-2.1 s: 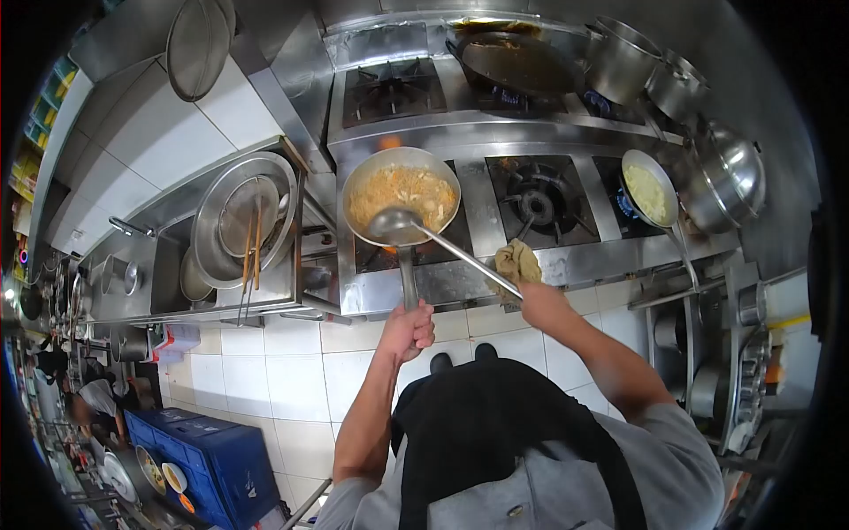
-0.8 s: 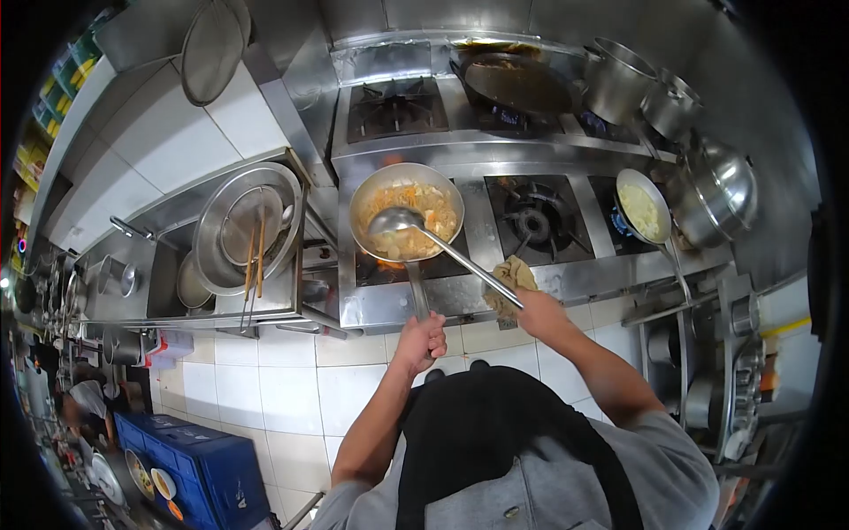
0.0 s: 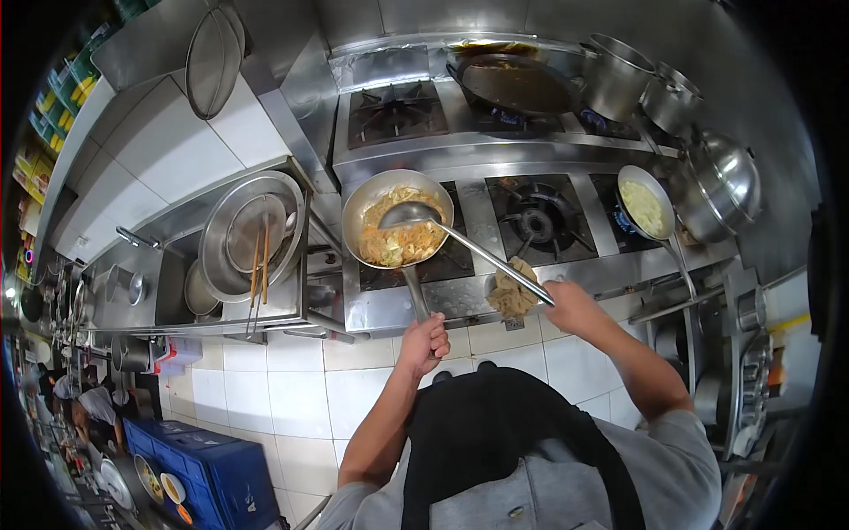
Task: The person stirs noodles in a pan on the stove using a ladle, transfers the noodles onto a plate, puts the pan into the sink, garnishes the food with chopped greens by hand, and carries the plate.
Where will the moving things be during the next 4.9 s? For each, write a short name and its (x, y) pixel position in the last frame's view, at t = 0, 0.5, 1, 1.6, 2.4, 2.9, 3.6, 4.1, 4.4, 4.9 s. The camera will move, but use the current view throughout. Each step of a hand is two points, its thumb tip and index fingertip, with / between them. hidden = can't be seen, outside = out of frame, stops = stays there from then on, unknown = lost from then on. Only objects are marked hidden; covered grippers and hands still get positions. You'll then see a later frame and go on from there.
steel ladle with wooden handle: (474, 248) (468, 231) (492, 244) (546, 246) (528, 266) (485, 255) (452, 244) (456, 267) (449, 241) (461, 215)
left hand: (441, 315)/(435, 319) (444, 319)/(437, 325) (388, 328)/(414, 326) (554, 258)/(558, 268) (541, 276)/(545, 286) (527, 272)/(521, 273) (466, 484)/(468, 484) (488, 468)/(494, 471) (443, 446)/(439, 454) (378, 325)/(401, 333)
right hand: (550, 305)/(546, 296) (518, 294)/(517, 284) (526, 312)/(525, 311) (606, 304)/(600, 308) (599, 297)/(590, 302) (546, 287)/(529, 293) (493, 278)/(492, 276) (502, 293)/(497, 289) (511, 288)/(507, 282) (511, 264)/(513, 253)

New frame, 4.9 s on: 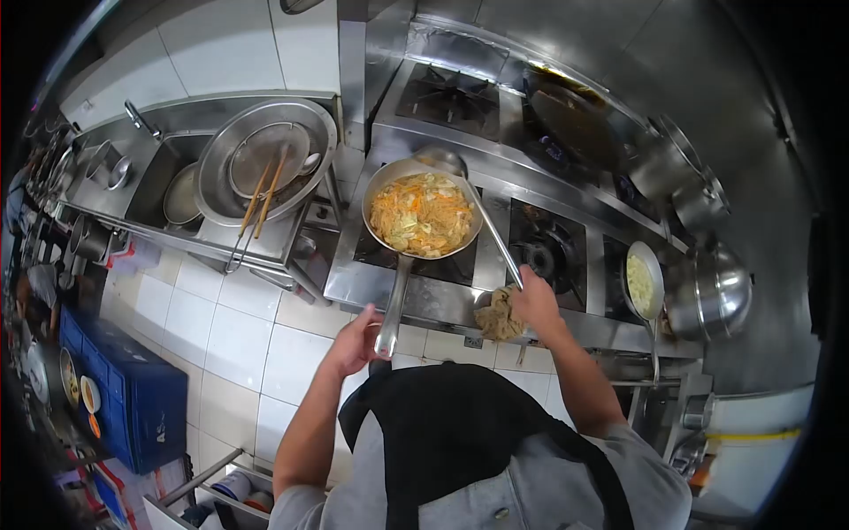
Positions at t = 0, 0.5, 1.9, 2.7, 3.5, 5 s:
steel ladle with wooden handle: (490, 225) (485, 248) (475, 256) (461, 248) (485, 291) (492, 229)
left hand: (370, 304)/(390, 320) (409, 307)/(415, 318) (423, 343)/(416, 341) (442, 320)/(431, 319) (428, 327)/(419, 331) (447, 323)/(437, 329)
right hand: (519, 291)/(524, 281) (512, 321)/(510, 307) (522, 318)/(521, 305) (511, 293)/(511, 283) (547, 356)/(543, 345) (535, 290)/(537, 280)

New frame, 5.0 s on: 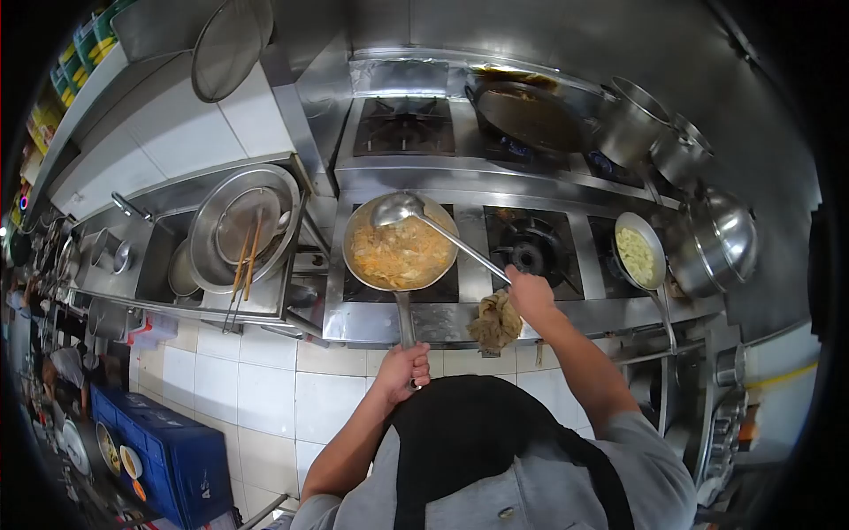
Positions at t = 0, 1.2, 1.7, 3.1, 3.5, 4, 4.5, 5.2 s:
steel ladle with wooden handle: (459, 244) (491, 280) (493, 278) (474, 277) (469, 253) (481, 252) (479, 263) (481, 263)
left hand: (429, 344)/(420, 351) (349, 424)/(344, 429) (372, 386)/(369, 392) (372, 398)/(371, 400) (365, 398)/(364, 401) (368, 400)/(364, 399) (375, 400)/(373, 402) (375, 401)/(375, 402)
right hand: (515, 293)/(515, 282) (518, 354)/(520, 348) (518, 355)/(520, 349) (531, 341)/(532, 335) (509, 314)/(511, 304) (516, 332)/(520, 329) (516, 340)/(519, 339) (515, 339)/(519, 337)

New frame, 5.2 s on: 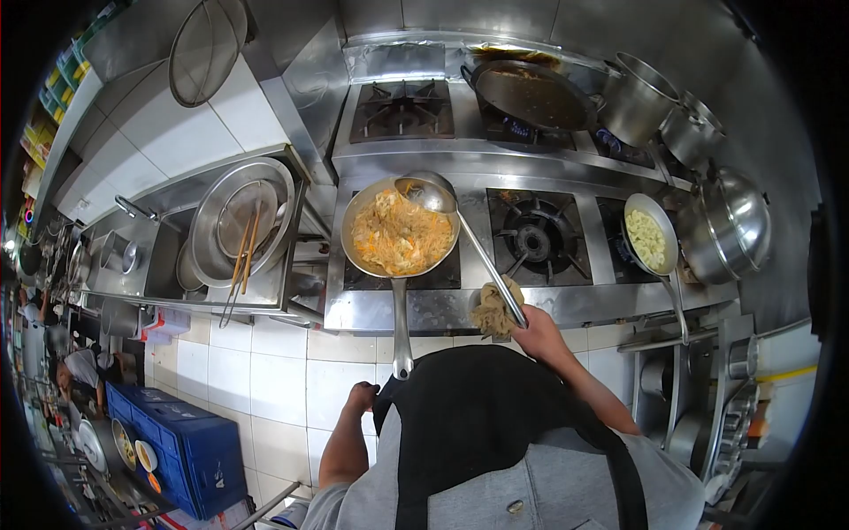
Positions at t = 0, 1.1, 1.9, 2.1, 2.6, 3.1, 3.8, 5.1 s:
frying pan with noodles: (401, 227) (401, 227) (398, 231) (399, 211) (396, 226) (393, 226) (389, 201) (392, 231)
steel ladle with wooden handle: (479, 248) (474, 253) (447, 273) (450, 270) (452, 261) (441, 247) (453, 249) (441, 245)
left hand: (379, 390)/(380, 391) (394, 351)/(395, 357) (407, 353)/(398, 350) (409, 330)/(401, 328) (409, 332)/(402, 330) (411, 327)/(404, 330) (409, 325)/(402, 325) (411, 332)/(403, 334)
right hand: (515, 328)/(521, 325) (518, 332)/(526, 327) (514, 325)/(513, 316) (519, 320)/(517, 311) (523, 314)/(523, 305) (514, 267)/(510, 259) (536, 308)/(532, 302) (511, 270)/(507, 263)

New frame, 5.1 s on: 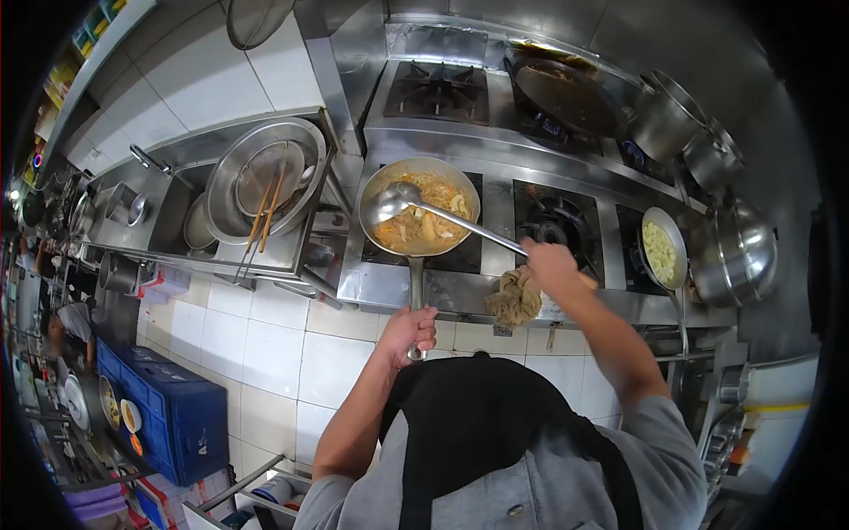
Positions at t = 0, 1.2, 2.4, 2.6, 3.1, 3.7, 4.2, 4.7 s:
frying pan with noodles: (419, 208) (419, 208) (420, 206) (420, 206) (422, 214) (433, 197) (432, 197) (428, 212)
steel ladle with wooden handle: (471, 227) (485, 214) (492, 235) (492, 247) (490, 283) (487, 256) (482, 260) (478, 260)
left hand: (434, 310)/(426, 311) (431, 308)/(422, 309) (431, 306)/(424, 312) (431, 306)/(424, 312) (426, 315)/(419, 317) (436, 319)/(430, 317) (435, 314)/(432, 313) (434, 334)/(428, 331)
right hand: (537, 261)/(534, 253) (557, 233)/(553, 227) (549, 309)/(548, 305) (552, 316)/(551, 310) (558, 335)/(555, 327) (553, 317)/(551, 309) (548, 323)/(544, 317) (541, 317)/(538, 309)

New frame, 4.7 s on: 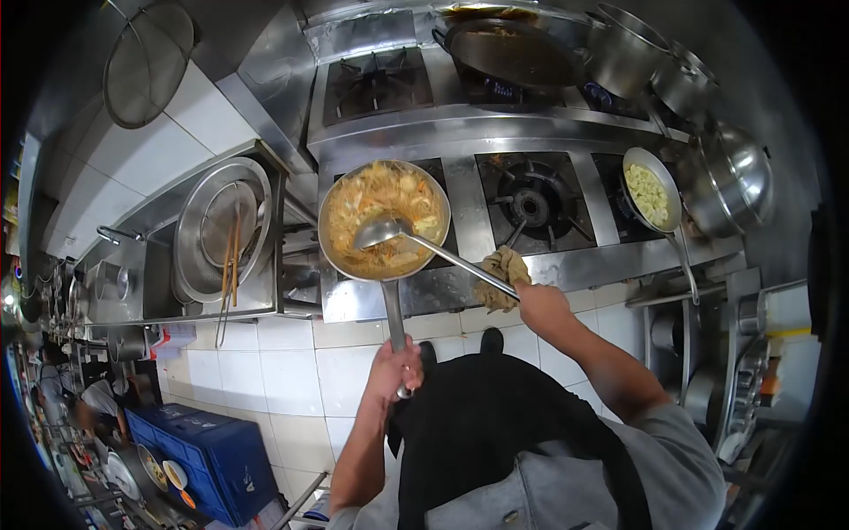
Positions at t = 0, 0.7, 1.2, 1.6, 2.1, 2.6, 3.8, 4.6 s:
steel ladle with wooden handle: (448, 256) (472, 219) (470, 225) (422, 239) (452, 205) (448, 232) (464, 221) (452, 238)
left hand: (417, 347)/(410, 346) (417, 321)/(411, 321) stops
right hand: (528, 302)/(524, 293) (551, 285)/(552, 279) (542, 288)/(543, 282) (513, 284)/(509, 276) (550, 250)/(546, 239) (548, 273)/(543, 265) (544, 276)/(545, 269) (534, 286)/(532, 276)

